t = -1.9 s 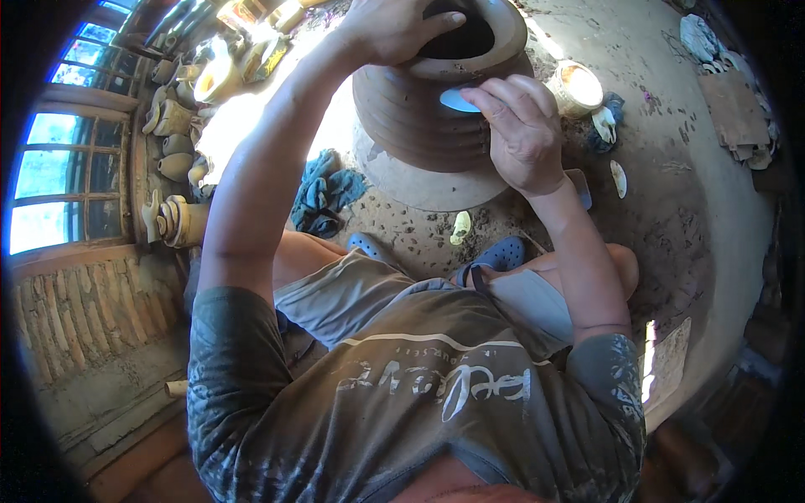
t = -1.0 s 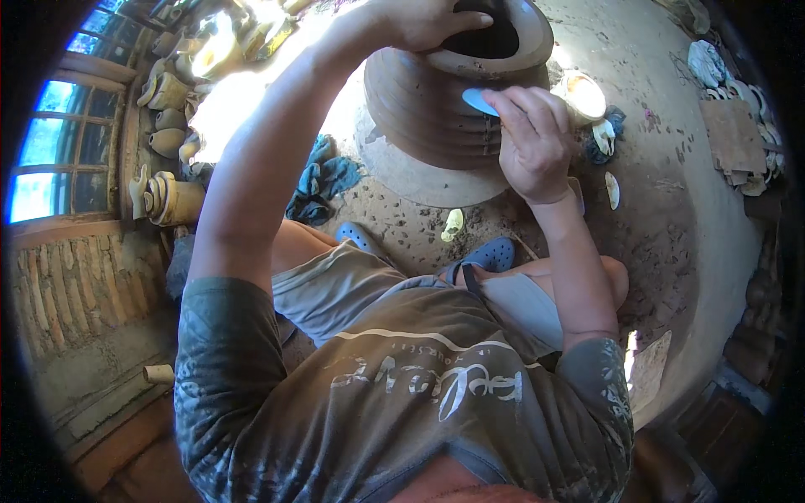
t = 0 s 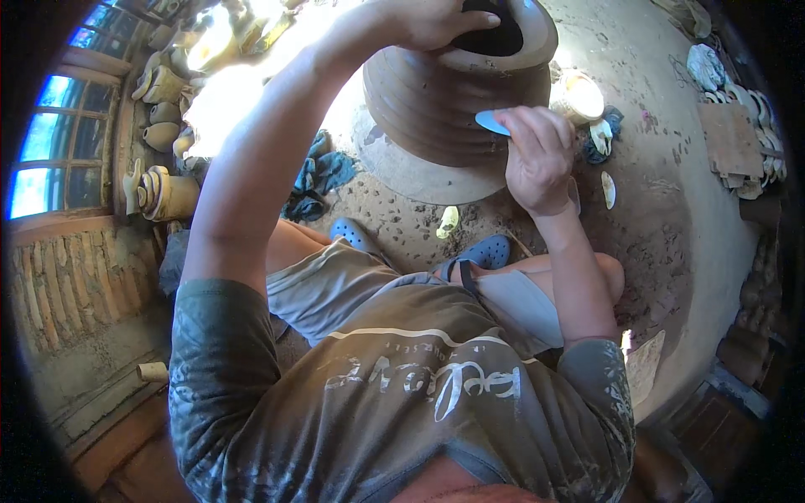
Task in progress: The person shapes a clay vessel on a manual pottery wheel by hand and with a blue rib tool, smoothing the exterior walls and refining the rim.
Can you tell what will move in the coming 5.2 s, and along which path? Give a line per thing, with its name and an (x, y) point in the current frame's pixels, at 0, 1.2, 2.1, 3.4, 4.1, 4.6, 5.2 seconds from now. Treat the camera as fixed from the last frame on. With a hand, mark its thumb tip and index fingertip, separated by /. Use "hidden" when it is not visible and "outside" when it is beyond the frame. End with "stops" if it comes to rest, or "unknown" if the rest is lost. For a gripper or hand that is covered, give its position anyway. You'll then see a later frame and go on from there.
blue rib tool: (496, 122) (509, 124) (489, 158) (509, 152) (491, 153) (498, 179) (503, 232)
left hand: (494, 19)/outside (492, 19)/outside (490, 20)/outside (492, 25)/outside (494, 29)/outside (494, 18)/outside (312, 57)/(295, 41)
right hand: (511, 130)/(501, 118) (523, 138)/(511, 122) (504, 169)/(492, 152) (512, 176)/(500, 154) (502, 165)/(492, 149) (504, 170)/(524, 128) (501, 209)/(490, 180)

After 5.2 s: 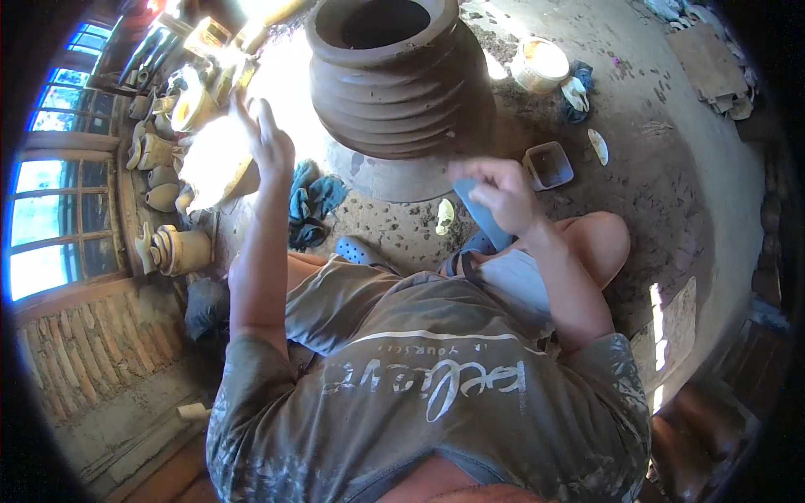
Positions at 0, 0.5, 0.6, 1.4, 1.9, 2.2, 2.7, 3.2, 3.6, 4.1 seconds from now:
ribbed clay vessel: (398, 75) (398, 75) (398, 75) (393, 65) (391, 64) (391, 64) (397, 60) (386, 61) (383, 62) (381, 70)
round pottery wheel: (402, 176) (404, 178) (405, 177) (399, 175) (382, 185) stops
blue rib tool: (482, 211) (451, 264) (459, 227) (511, 151) (473, 206) (471, 220) (483, 127) (389, 79) (397, 85) (466, 103)
left hand: (264, 101)/(248, 91) (382, 199)/(348, 160) (380, 201)/(348, 160) (393, 223)/(367, 170) (455, 240)/(450, 208) (468, 209)/(465, 213) (377, 97)/(294, 47) (405, 103)/(311, 59) (405, 93)/(304, 59) (332, 23)/outside
right hand: (473, 189)/(456, 164) (441, 237)/(414, 210) (448, 206)/(429, 183) (494, 117)/(497, 92) (452, 181)/(449, 161) (460, 193)/(458, 173) (481, 120)/(478, 97) (425, 89)/(390, 77) (423, 83)/(402, 75) (477, 79)/(464, 82)

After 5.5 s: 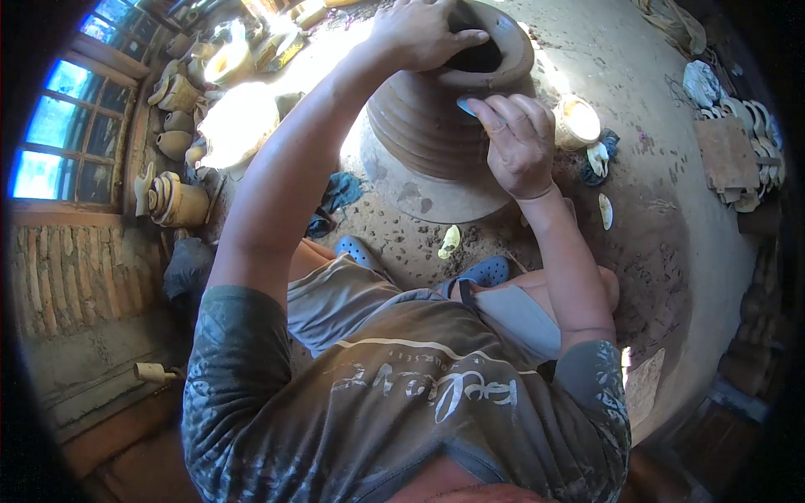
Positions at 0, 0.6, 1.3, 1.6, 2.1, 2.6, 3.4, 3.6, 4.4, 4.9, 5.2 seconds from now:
ribbed clay vessel: (448, 96) (447, 96) (450, 104) (450, 100) (448, 104) stops
blue rib tool: (469, 107) (476, 118) (475, 126) (477, 145) (474, 145) (475, 170) (477, 156) (484, 156) (481, 165) (475, 173) (495, 188)
right hand: (495, 122)/(473, 105) (492, 136)/(475, 118) (494, 136)/(480, 122) (493, 154)/(479, 140) (491, 155)/(477, 140) (498, 173)/(482, 160) (491, 169)/(481, 154) (498, 172)/(486, 156) (486, 179)/(477, 162) (487, 186)/(475, 171) (492, 193)/(498, 157)

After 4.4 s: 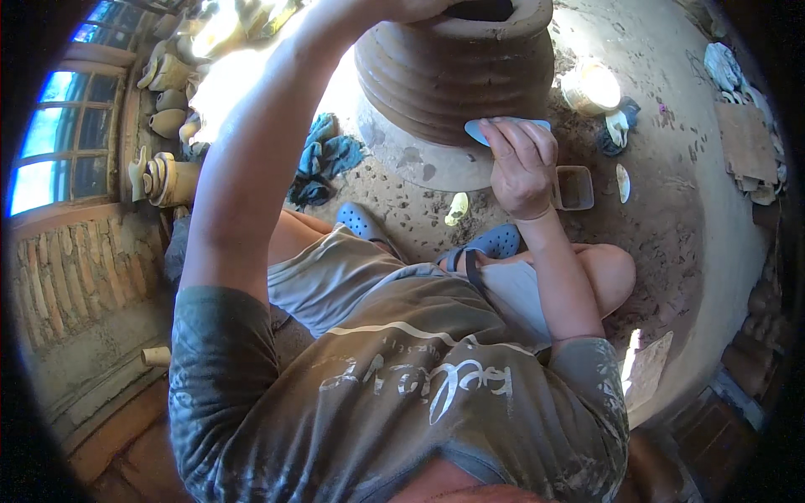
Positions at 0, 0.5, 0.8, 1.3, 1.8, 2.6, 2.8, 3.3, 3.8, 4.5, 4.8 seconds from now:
ribbed clay vessel: (454, 68) (450, 67) (450, 65) (454, 64) (456, 60) (456, 49) (458, 45) stops
blue rib tool: (488, 130) (482, 139) (505, 156) (479, 230) (491, 185) (525, 167) (554, 160) (458, 83) (518, 105) (644, 30) (661, 20)
left hand: outside outside outside outside outside outside (423, 16)/outside (466, 88)/(378, 10) (479, 93)/(383, 17) (458, 87)/(386, 3) (409, 65)/outside
right hand: (494, 145)/(483, 126) (495, 153)/(482, 137) (501, 161)/(509, 121) (480, 220)/(464, 199) (494, 164)/(527, 111) (536, 154)/(526, 120) (552, 153)/(560, 120) (486, 104)/(459, 79) (537, 80)/(531, 81) (649, 25)/(643, 9) (661, 17)/(652, 1)

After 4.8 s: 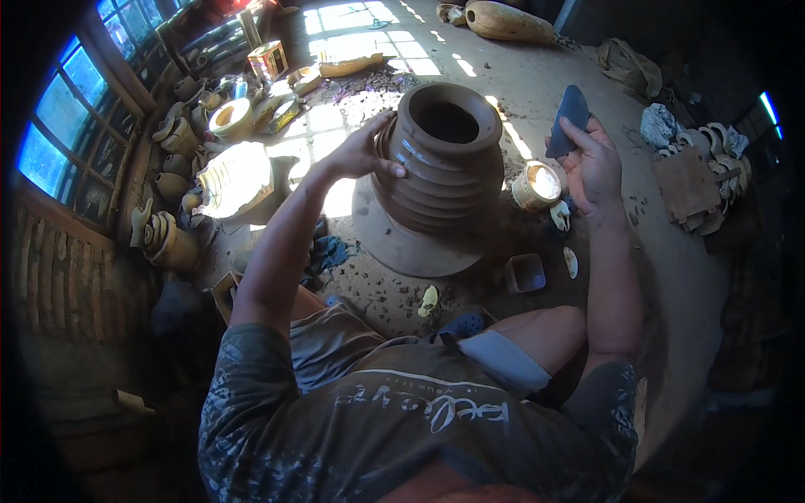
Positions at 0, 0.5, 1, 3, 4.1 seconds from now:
ribbed clay vessel: (440, 158) (449, 163) (446, 167) (453, 168) (402, 163)
blue rib tool: (569, 122) (571, 135) (487, 112) hidden hidden
left hand: (405, 176)/(399, 110) (459, 165)/(406, 121) (476, 186)/(399, 131) (389, 141)/(387, 111) (329, 131)/(321, 93)
right hand: (567, 120)/(564, 110) (573, 134)/(566, 125) (491, 107)/(482, 95) (527, 363)/(529, 361) (563, 399)/(560, 406)

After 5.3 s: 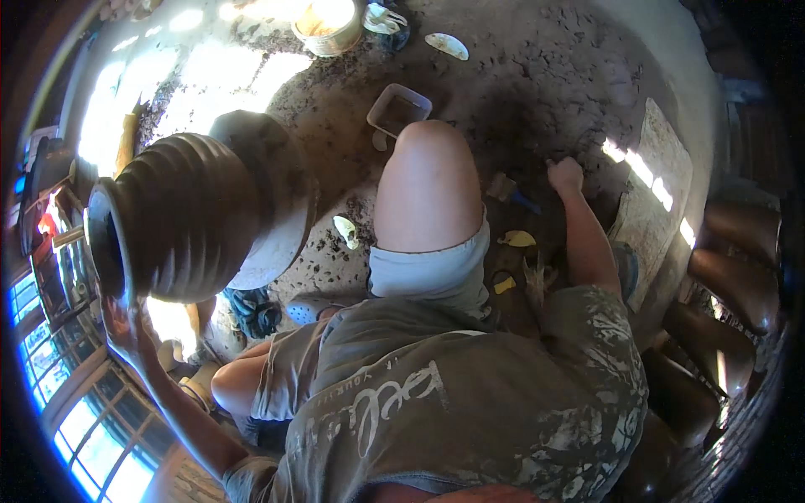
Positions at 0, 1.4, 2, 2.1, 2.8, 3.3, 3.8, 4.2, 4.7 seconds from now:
small lump of clay: hidden hidden hidden hidden (544, 168) (538, 165) (594, 108) (577, 154) (562, 156)
right hand: (549, 160)/(560, 169) (539, 155)/(544, 168) (542, 130)/(567, 116) (547, 139)/(566, 143) (551, 157)/(547, 165) (548, 151)/(541, 151) (578, 100)/(599, 104) (560, 155)/(578, 162) (557, 165)/(564, 161)

